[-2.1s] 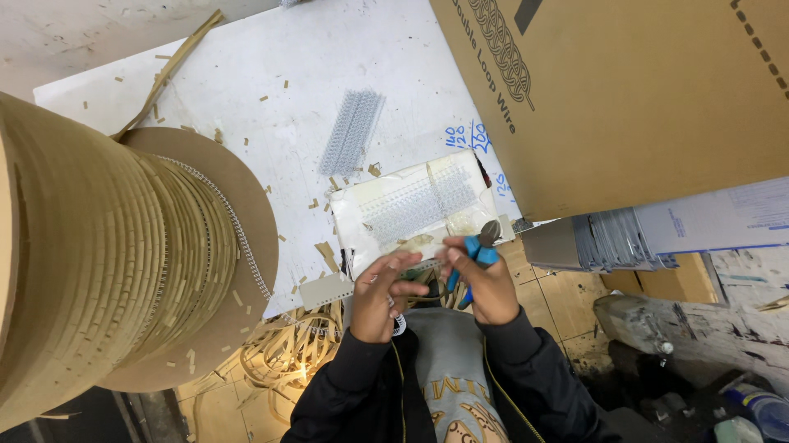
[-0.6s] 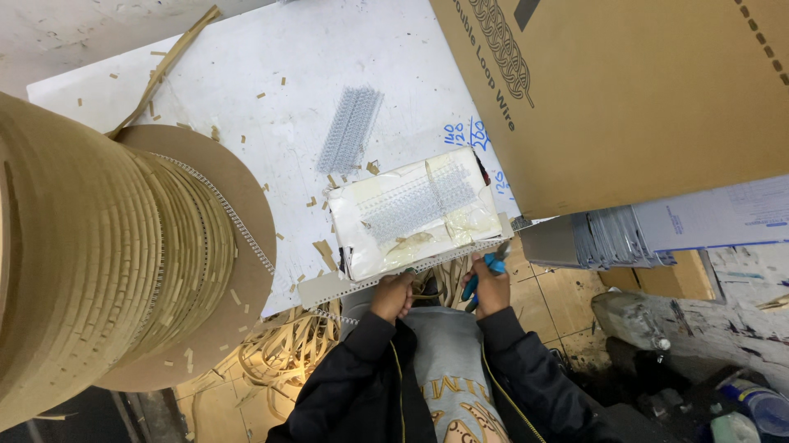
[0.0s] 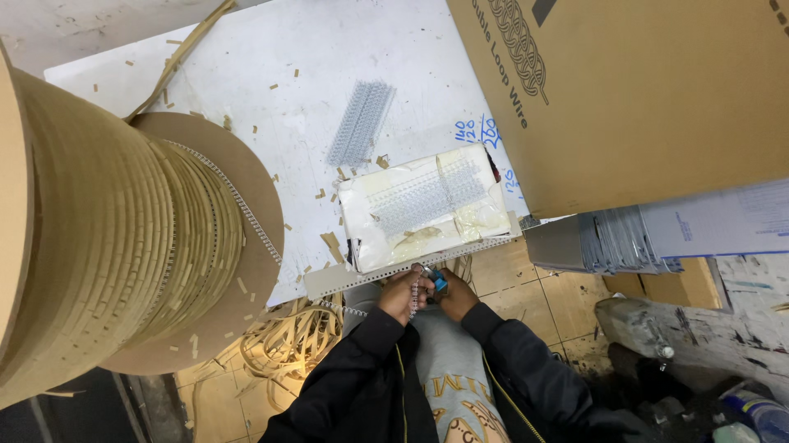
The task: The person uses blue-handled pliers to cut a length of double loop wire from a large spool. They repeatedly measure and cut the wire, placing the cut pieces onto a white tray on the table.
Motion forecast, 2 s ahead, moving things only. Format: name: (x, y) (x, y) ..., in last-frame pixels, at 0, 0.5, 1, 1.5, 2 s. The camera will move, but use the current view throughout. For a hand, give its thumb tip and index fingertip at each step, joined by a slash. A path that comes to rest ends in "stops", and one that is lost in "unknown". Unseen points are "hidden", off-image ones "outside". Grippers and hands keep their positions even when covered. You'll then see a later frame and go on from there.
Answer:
blue-handled pliers: (435, 279) (435, 282) (505, 258) (515, 256) (500, 238)
long strand of double loop wire: (414, 295) (418, 301) (423, 296) (425, 303) (398, 300)
cut piece of white loop wire: hidden (470, 248) (466, 250) (471, 262) (431, 216)
left hand: (420, 268)/(428, 278) (435, 260)/(434, 272) (429, 260)/(432, 261) (437, 273)/(440, 270) (398, 249)/(397, 227)
right hand: (432, 292)/(432, 284) (427, 290)/(437, 295) (501, 240)/(490, 247) (500, 243)/(500, 250) (484, 224)/(473, 219)

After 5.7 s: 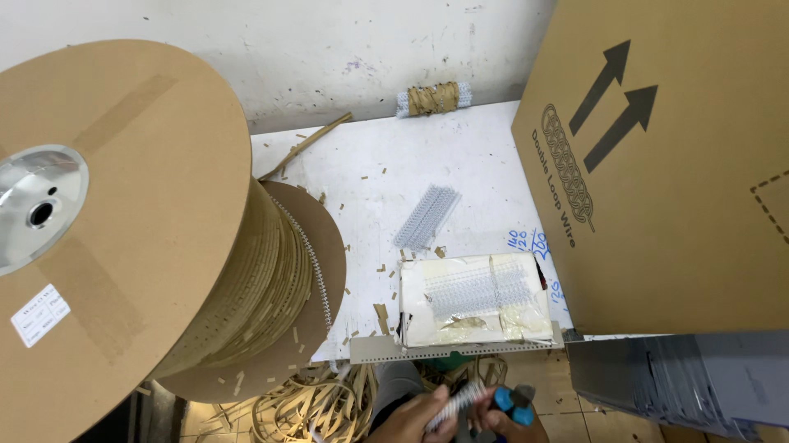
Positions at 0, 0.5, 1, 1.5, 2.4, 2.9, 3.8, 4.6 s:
blue-handled pliers: (514, 406) (523, 385) (548, 375) (553, 365) (470, 375) (472, 376) (553, 369) (483, 383)
long strand of double loop wire: (454, 405) (485, 395) (491, 380) (484, 362) (446, 397) (454, 401) (449, 406) (462, 396)
cut piece of white loop wire: hidden hidden hidden hidden hidden (510, 349) (504, 356) (479, 298)
left hand: (447, 381)/(444, 427) (476, 398)/(469, 425) (469, 404)/(457, 423) (456, 374)/(446, 394) (457, 358)/(461, 368) (471, 351)/(467, 364) (466, 359)/(474, 354) (475, 346)/(479, 388)
right hand: (486, 406)/(479, 414) (503, 370)/(501, 370) (531, 359)/(536, 365) (538, 347)/(548, 355) (464, 383)/(465, 375) (464, 383)/(468, 388) (539, 349)/(535, 363) (460, 390)/(463, 396)

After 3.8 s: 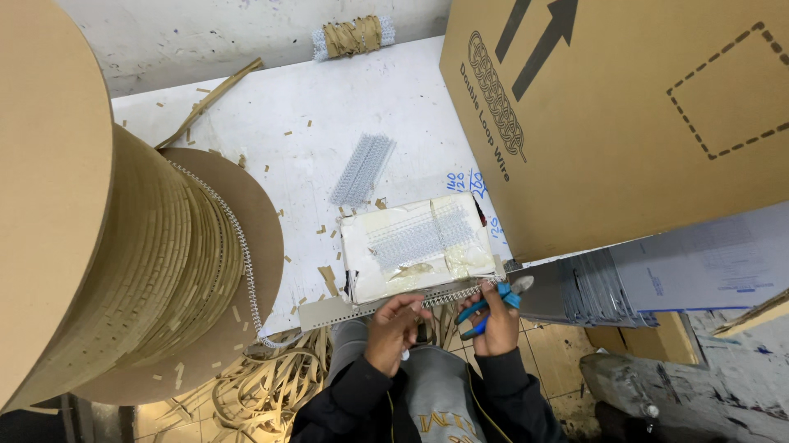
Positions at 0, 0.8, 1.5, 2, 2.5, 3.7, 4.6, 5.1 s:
blue-handled pliers: (498, 299) (435, 324) (500, 290) (499, 293) (433, 322) (485, 301) stops
long strand of double loop wire: (406, 352) (417, 340) (437, 304) (427, 299) (407, 340) (420, 338) stops
cut piece of white loop wire: (454, 295) (424, 239) stops
left hand: (417, 305)/(425, 298) (424, 291)/(433, 329) (420, 332)/(415, 339) (406, 307)/(404, 328) (412, 305)/(420, 311) (422, 301)/(424, 304) stops
right hand: (484, 283)/(482, 296) (414, 335)/(418, 340) (482, 277)/(488, 282) (482, 279)/(489, 283) (419, 332)/(425, 322) (475, 285)/(469, 297) (480, 279)/(479, 288) (482, 279)/(481, 288)

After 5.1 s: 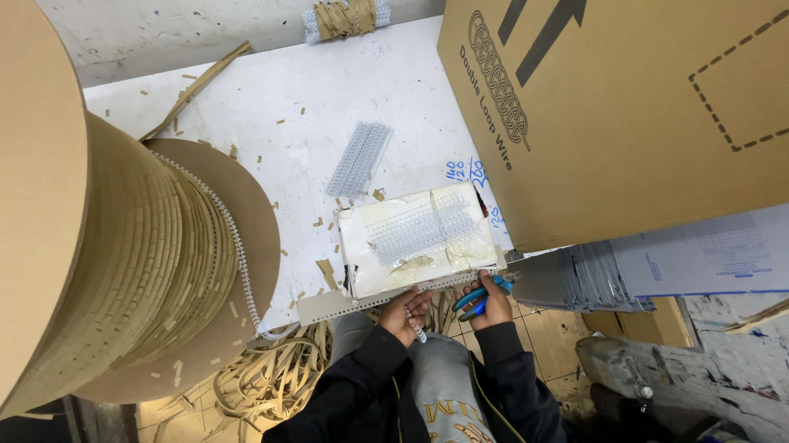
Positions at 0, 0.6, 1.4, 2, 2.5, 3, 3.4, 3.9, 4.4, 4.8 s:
blue-handled pliers: (489, 290) (510, 288) (472, 253) (447, 319) (501, 283) (496, 288) (428, 311) (431, 316) (487, 293) (506, 296)
long strand of double loop wire: (417, 327) (409, 334) (394, 318) (427, 332) (435, 302) (426, 292) (404, 333) (415, 337) (421, 328) (413, 348)
cut piece of white loop wire: (456, 279) (457, 285) (424, 239) stops
cut piece of white loop wire: hidden hidden hidden hidden hidden hidden hidden (461, 277) (456, 282) (461, 296)
left hand: (417, 290)/(417, 292) (417, 295)/(426, 289) (387, 268)/(387, 252) (439, 289)/(451, 323) (419, 326)/(412, 338) (409, 298)/(403, 321) (408, 300)/(415, 302) (422, 293)/(425, 298) (427, 294)/(425, 295) (428, 308)/(433, 299)
right hand: (480, 269)/(480, 278) (495, 273)/(486, 266) (454, 243)/(449, 234) (425, 328)/(424, 336) (484, 271)/(492, 272) (480, 273)/(482, 282) (423, 323)/(426, 312) (417, 325)/(429, 329) (478, 272)/(478, 282) (489, 280)/(489, 286)

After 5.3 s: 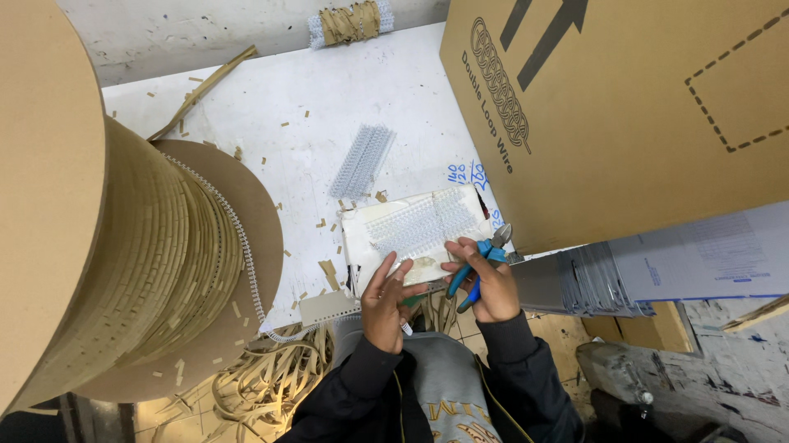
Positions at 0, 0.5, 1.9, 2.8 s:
blue-handled pliers: (483, 258) (467, 306) (429, 310) (494, 296)
long strand of double loop wire: (406, 327) (438, 321) (411, 333) (418, 330)
left hand: (399, 275)/(393, 256) (444, 306)/(452, 312) (412, 296)/(426, 307) (424, 295)/(422, 297)
right hand: (466, 248)/(460, 239) (445, 304)/(448, 304) (424, 322)/(428, 313) (482, 277)/(479, 287)

